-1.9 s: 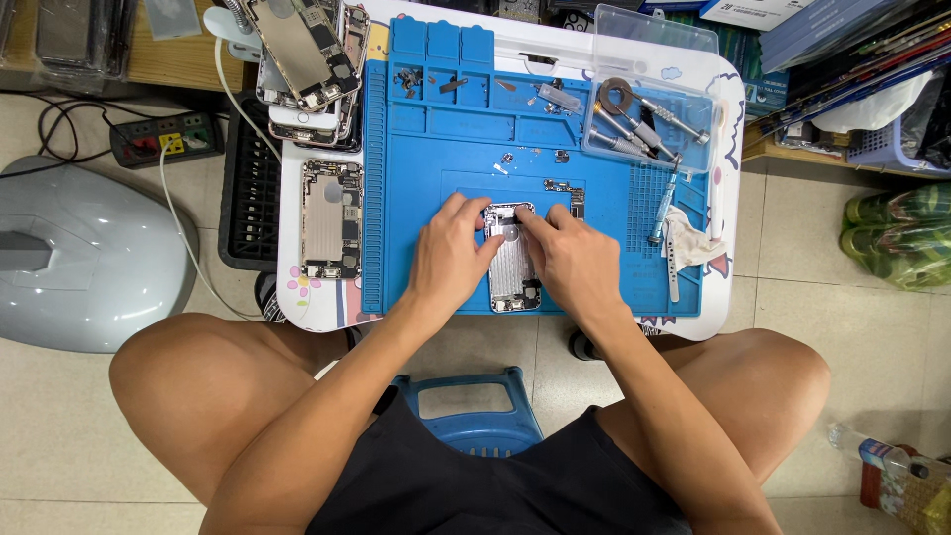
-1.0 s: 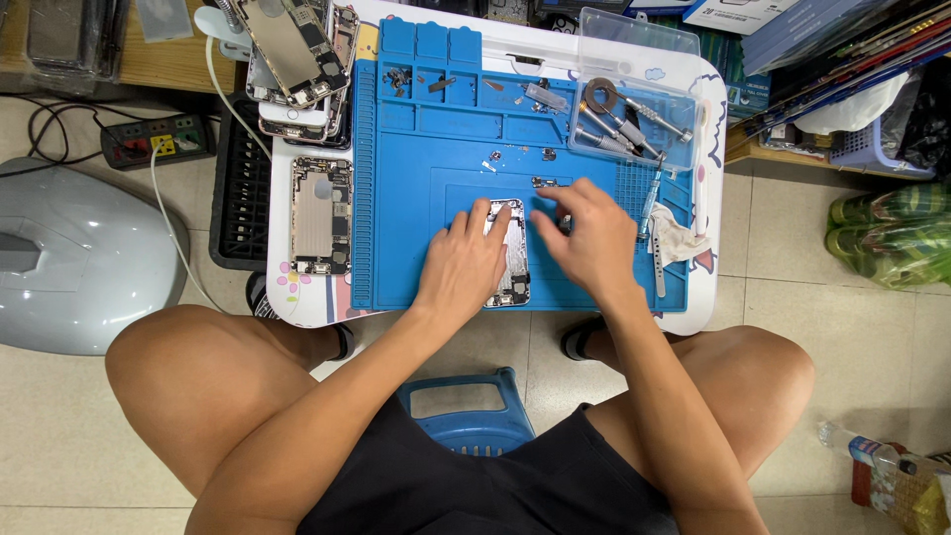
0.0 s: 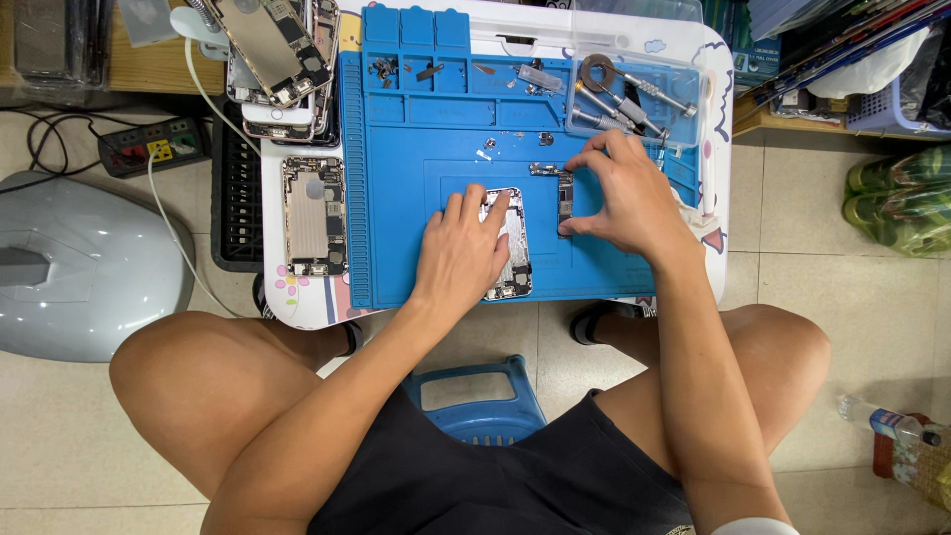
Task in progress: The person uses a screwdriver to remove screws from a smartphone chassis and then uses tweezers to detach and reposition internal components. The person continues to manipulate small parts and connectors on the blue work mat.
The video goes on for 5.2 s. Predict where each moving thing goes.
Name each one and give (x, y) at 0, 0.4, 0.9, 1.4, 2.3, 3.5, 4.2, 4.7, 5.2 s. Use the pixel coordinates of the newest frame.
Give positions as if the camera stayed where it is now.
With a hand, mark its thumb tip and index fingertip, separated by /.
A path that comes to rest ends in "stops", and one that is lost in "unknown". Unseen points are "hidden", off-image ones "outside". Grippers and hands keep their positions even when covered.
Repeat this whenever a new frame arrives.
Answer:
phone logic board: (565, 198) (561, 209) (525, 224) (520, 232) (518, 234) (516, 236) (513, 226) stops
left hand: (502, 237)/(503, 199) (486, 216)/(479, 193) (486, 221)/(482, 204) stops
right hand: (565, 231)/(569, 172) (565, 223)/(570, 191) (536, 215)/(540, 191) (531, 215)/(531, 192) (529, 220)/(525, 196) (521, 217)/(518, 196) (502, 230)/(515, 198) stops

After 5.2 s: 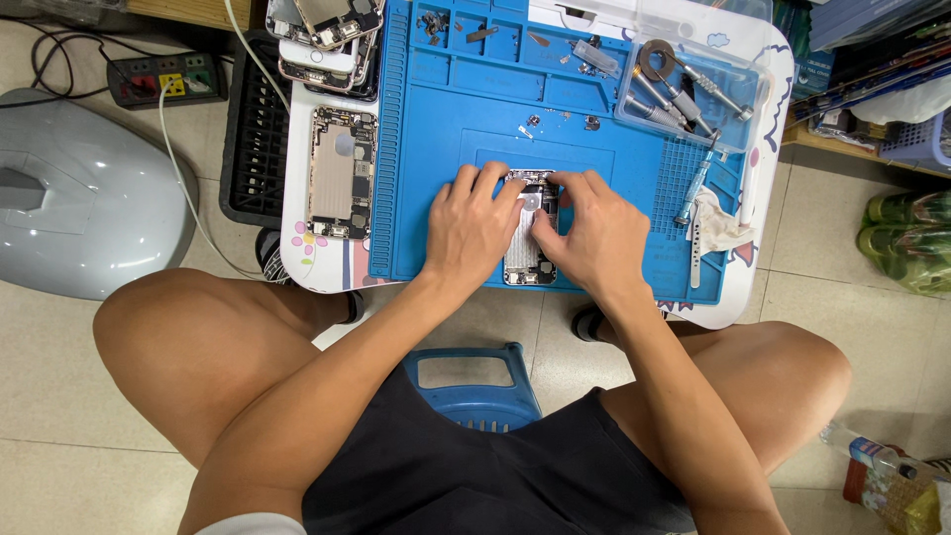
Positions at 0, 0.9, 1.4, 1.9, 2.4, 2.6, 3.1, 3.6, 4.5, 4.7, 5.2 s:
phone logic board: (548, 207) (602, 212) (587, 210) stops
metal tweezers: (695, 251) (695, 251) (695, 251) (695, 251) (690, 254) (687, 253) (731, 174) (655, 121) (595, 131) (593, 127) (601, 127)
left hand: (517, 201)/(516, 188) (509, 195)/(520, 184) (509, 193)/(518, 185) (508, 190)/(519, 181) (499, 189)/(512, 194) (500, 190)/(512, 193) (502, 196)/(516, 187) (530, 211)/(529, 171) (534, 220)/(531, 177) stops
right hand: (541, 212)/(549, 180) (615, 189)/(615, 175) (591, 180)/(594, 174) (699, 194)/(707, 202) (690, 230)/(698, 244) (685, 230)/(694, 242) (719, 175)/(717, 162) (644, 116)/(638, 107) (596, 132)/(593, 125) stops

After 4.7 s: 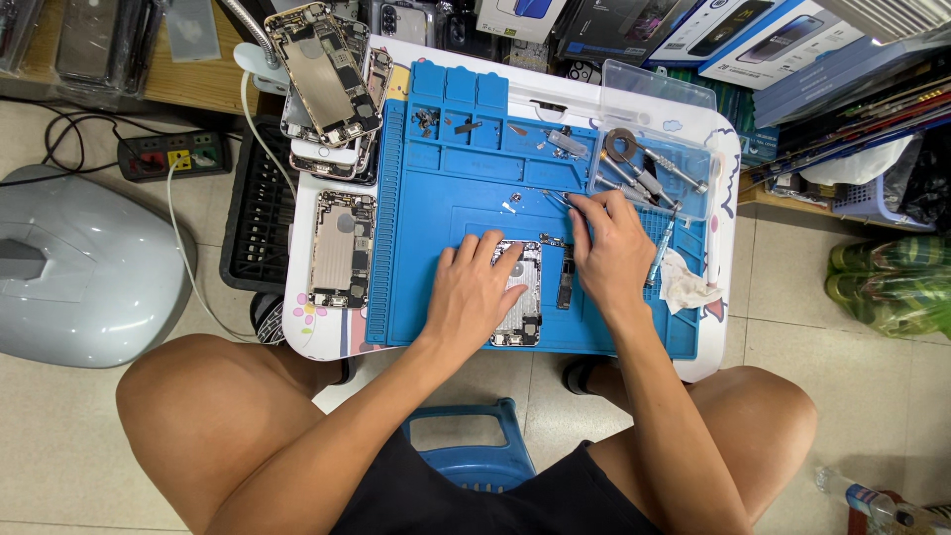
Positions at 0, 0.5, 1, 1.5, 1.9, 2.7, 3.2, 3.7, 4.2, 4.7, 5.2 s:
metal tweezers: (571, 208) (578, 210) (560, 259) (556, 256) (582, 271) (564, 272) stops
right hand: (575, 208)/(572, 201) (577, 208)/(575, 201) (561, 257)/(560, 255) (559, 256)/(555, 252) (572, 266)/(574, 252) (559, 272)/(564, 259) (557, 271)/(554, 262) stops

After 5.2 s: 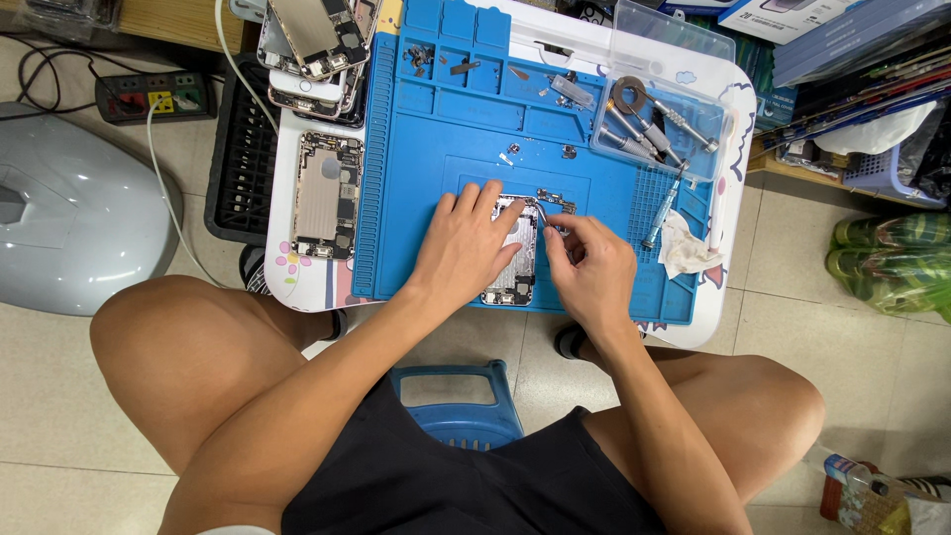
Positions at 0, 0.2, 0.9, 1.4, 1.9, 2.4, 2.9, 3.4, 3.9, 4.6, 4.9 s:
metal tweezers: (551, 224) (554, 225) (543, 222) (559, 218) (566, 215) (554, 210) (558, 209) (570, 212) (546, 229) (541, 234) (539, 233)
left hand: (515, 247)/(518, 205) (516, 246)/(518, 206) (512, 248)/(520, 199) (512, 249)/(514, 206) (513, 247)/(515, 207) (512, 248)/(515, 205) (514, 239)/(510, 199) (529, 201)/(541, 190) (512, 203)/(528, 198) (518, 205)/(522, 205) (518, 208)/(520, 207)
right hand: (551, 228)/(549, 220) (560, 227)/(551, 221) (547, 226)/(542, 218) (555, 219)/(562, 208) (560, 214)/(564, 209) (557, 209)/(560, 207) (565, 209)/(563, 210) (573, 209)/(569, 205) (551, 232)/(543, 231) (542, 238)/(530, 241) (538, 237)/(527, 240)

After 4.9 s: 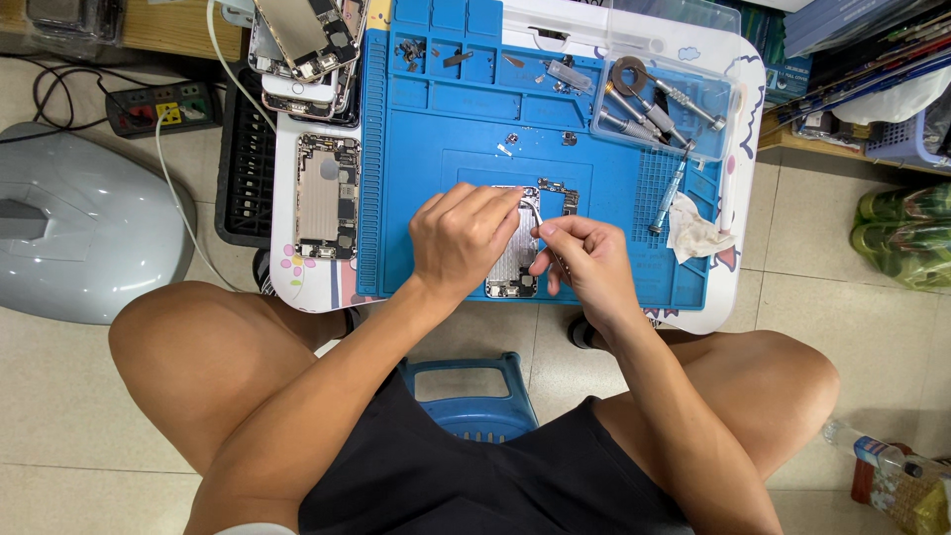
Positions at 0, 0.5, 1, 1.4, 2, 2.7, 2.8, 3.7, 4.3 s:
metal tweezers: (539, 223) (540, 222) (544, 217) (548, 215) (544, 203) (540, 201) stops
left hand: (517, 199)/(519, 198) (518, 200)/(522, 199) (524, 202)/(533, 197) (517, 205)/(528, 203) (507, 223)/(509, 208) stops
right hand: (539, 228)/(528, 231) (540, 228)/(531, 231) (552, 224)/(540, 227) (562, 218)/(546, 217) (556, 205)/(545, 205) (551, 201)/(541, 203) (552, 202)/(541, 203) (530, 195)/(527, 189) (532, 202)/(528, 191)

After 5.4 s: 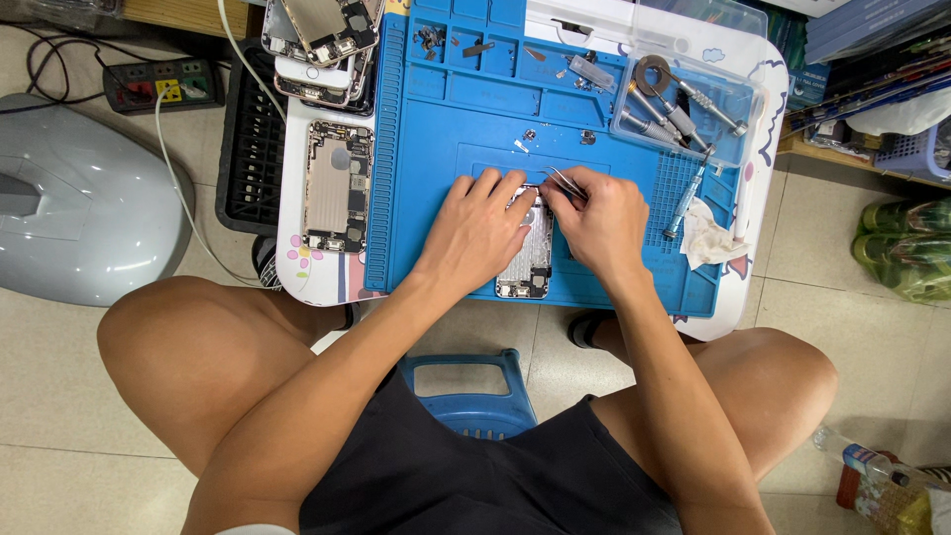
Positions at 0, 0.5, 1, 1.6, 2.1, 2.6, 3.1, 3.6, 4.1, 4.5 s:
metal tweezers: (569, 187) (565, 188) (565, 189) (568, 189) (571, 186) (623, 152) (648, 190) hidden hidden hidden
right hand: (553, 189)/(551, 186) (553, 188)/(549, 186) (548, 186)/(547, 185) (549, 188)/(547, 184) (555, 190)/(550, 185) (638, 157)/(614, 155) (650, 196)/(655, 188) (578, 236)/(595, 192) (580, 244)/(599, 199) (587, 200)/(597, 185)

